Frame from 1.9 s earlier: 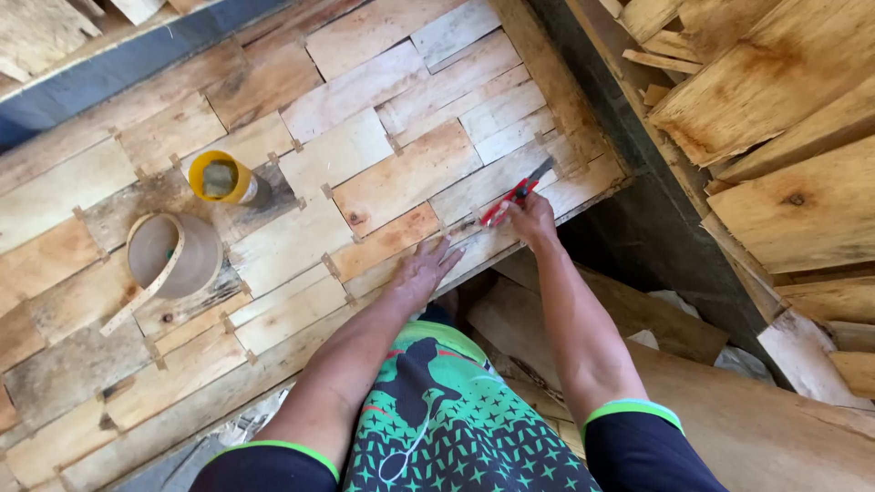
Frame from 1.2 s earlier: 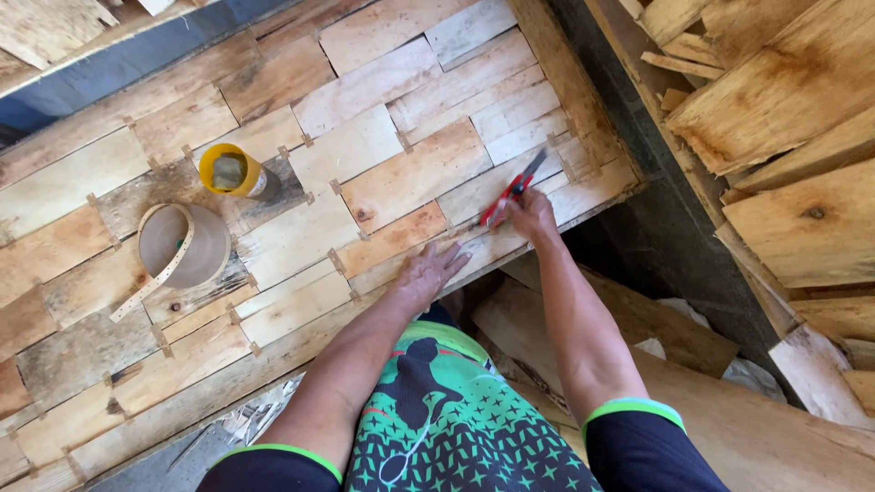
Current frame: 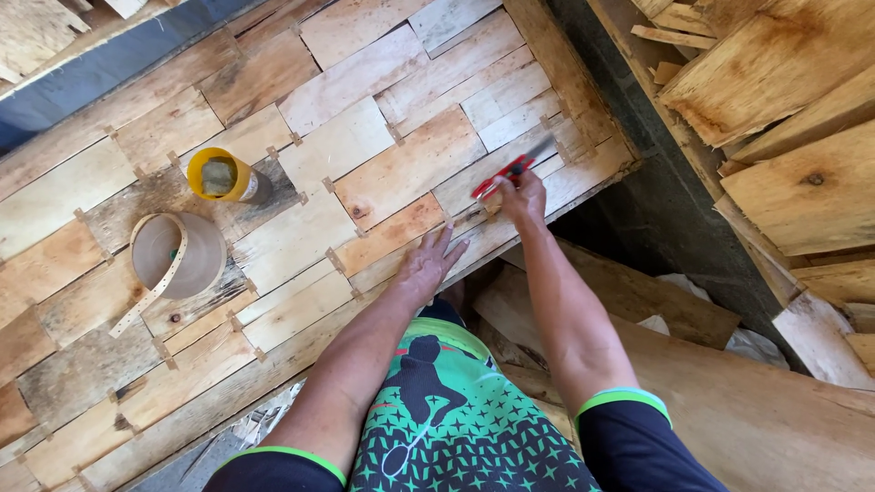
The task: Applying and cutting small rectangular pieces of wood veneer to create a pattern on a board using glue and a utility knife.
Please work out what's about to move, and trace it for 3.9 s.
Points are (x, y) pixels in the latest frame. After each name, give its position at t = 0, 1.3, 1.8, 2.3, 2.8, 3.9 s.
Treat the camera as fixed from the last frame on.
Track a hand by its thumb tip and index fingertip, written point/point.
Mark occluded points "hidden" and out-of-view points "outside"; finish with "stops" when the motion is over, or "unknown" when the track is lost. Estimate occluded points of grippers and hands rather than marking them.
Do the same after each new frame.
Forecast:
red utility knife: (513, 168) (511, 191) (496, 173) (483, 182) (493, 180) (590, 166)
right hand: (495, 178)/(504, 176) (493, 202)/(506, 201) (478, 180)/(485, 177) (468, 196)/(483, 197) (475, 189)/(486, 186) (579, 156)/(577, 163)

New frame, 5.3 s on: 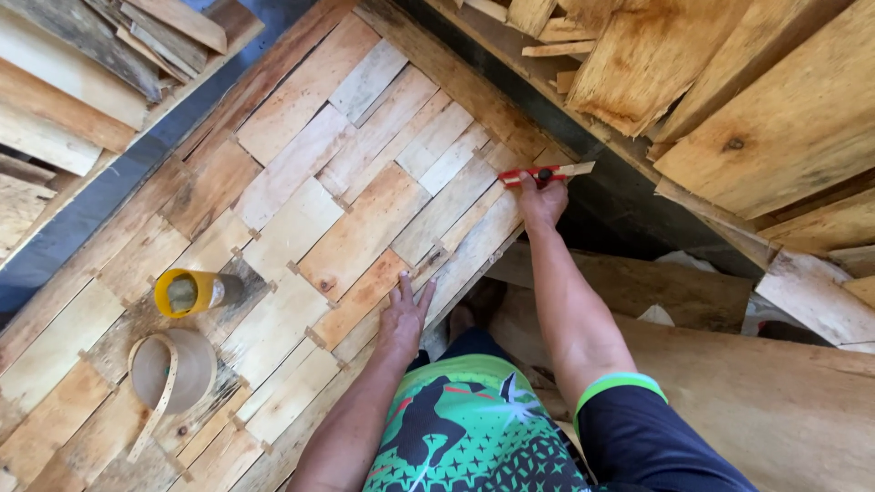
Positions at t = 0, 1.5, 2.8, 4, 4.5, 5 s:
red utility knife: (544, 174) (565, 165) (583, 172) (545, 143) (542, 142) (541, 156)
left hand: (402, 336)/(432, 277) (405, 327)/(432, 274) (402, 333)/(431, 283) (413, 329)/(439, 279) (417, 327)/(441, 282) (425, 331)/(447, 279)
right hand: (527, 177)/(536, 181) (548, 164)/(556, 170) (565, 161)/(563, 165) (524, 139)/(526, 141) (525, 139)/(525, 141) (523, 155)/(523, 155)

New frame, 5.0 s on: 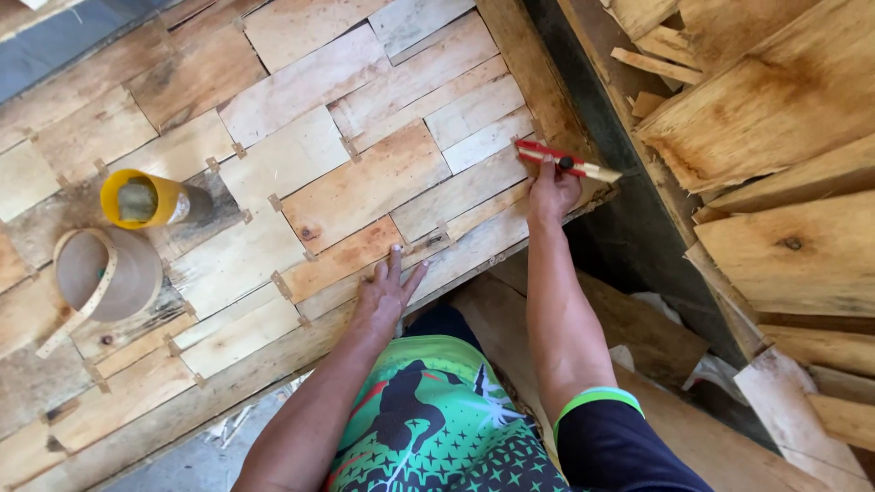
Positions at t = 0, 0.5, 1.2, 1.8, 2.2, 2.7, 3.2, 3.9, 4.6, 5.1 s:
red utility knife: (565, 163) (570, 160) (492, 202) stops
small piece of brown paper tape: hidden hidden (376, 245) (387, 247) (392, 242) (400, 236) (390, 230) (377, 232) (374, 249) (372, 249)
left hand: (386, 303)/(426, 258) (393, 304)/(429, 262) (393, 254)/(393, 238) (399, 263)/(401, 238) (405, 265)/(403, 234) (415, 271)/(398, 227) (383, 259)/(387, 226) (368, 259)/(373, 216) (373, 282)/(373, 253) (380, 286)/(380, 260)
right hand: (548, 155)/(547, 155) (555, 157)/(553, 157) (493, 213)/(506, 217) (398, 231)/(395, 232) (400, 234)/(402, 233) (404, 229)/(407, 230) (399, 229)/(405, 234) (389, 225)/(394, 231) (391, 237)/(388, 239) (388, 232)/(384, 239)

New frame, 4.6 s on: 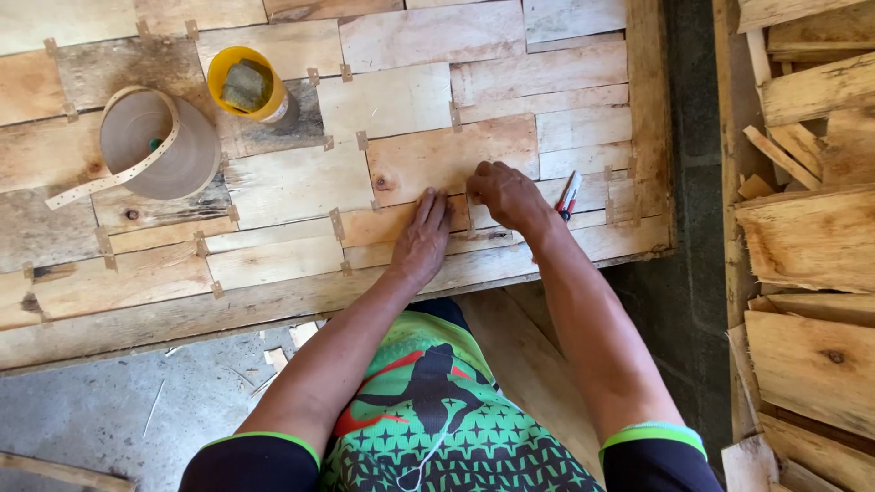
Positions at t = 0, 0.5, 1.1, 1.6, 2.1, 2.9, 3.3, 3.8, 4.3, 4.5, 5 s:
red utility knife: (566, 200) (566, 200) (566, 200) (566, 200) (566, 200) (566, 200) (566, 208) (571, 209) (545, 161) (504, 146) (506, 127)
left hand: (438, 230)/(448, 202) (442, 236)/(451, 211) (452, 231)/(457, 198) (456, 229)/(455, 199) (448, 238)/(454, 223) (428, 248)/(443, 207) (435, 274)/(432, 229) (439, 288)/(428, 236) (443, 295)/(427, 236) (443, 298)/(426, 238) (444, 303)/(427, 238)
right hand: (478, 192)/(473, 193) (472, 187)/(464, 192) (471, 189)/(459, 191) (470, 188)/(465, 187) (458, 191)/(470, 166) (465, 202)/(477, 166) (541, 219)/(587, 205) (551, 216)/(567, 225) (515, 176)/(522, 169) (483, 173)/(491, 160) (480, 161)/(488, 145)

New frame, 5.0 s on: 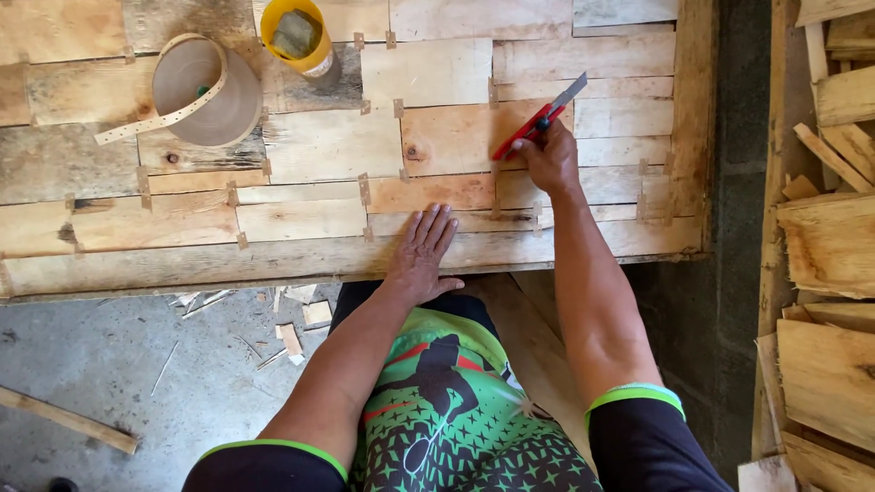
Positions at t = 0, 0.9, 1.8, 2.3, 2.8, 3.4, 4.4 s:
red utility knife: (541, 118) (535, 124) (545, 124) (530, 132) stops

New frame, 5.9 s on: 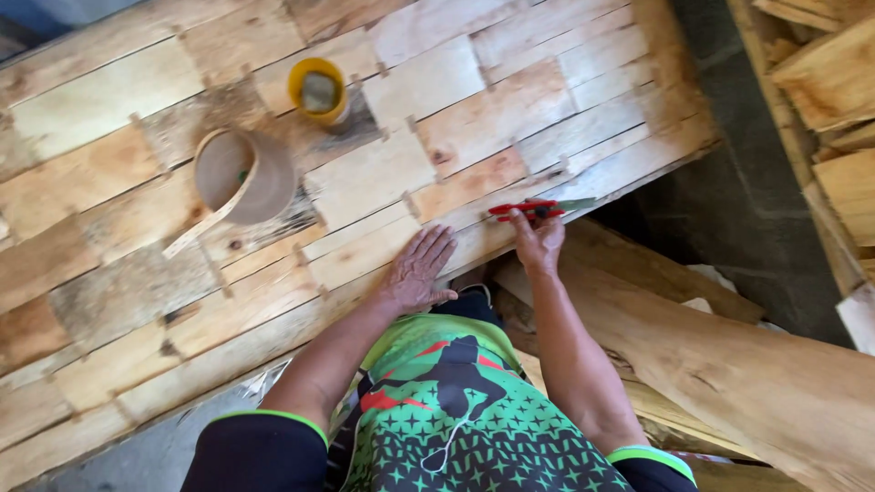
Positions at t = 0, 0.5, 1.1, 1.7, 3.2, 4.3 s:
red utility knife: (540, 209) (485, 220) (474, 198) (469, 202) (581, 159) (600, 190)
left hand: (458, 296)/(455, 238) (409, 294)/(405, 241) (408, 268)/(408, 216) (404, 223)/(387, 172) (496, 195)/(484, 144) (560, 197)/(574, 168)
right hand: (510, 209)/(520, 204) (462, 220)/(468, 219) (453, 199)/(459, 196) (450, 203)/(455, 202) (574, 174)/(593, 163) (587, 203)/(608, 195)

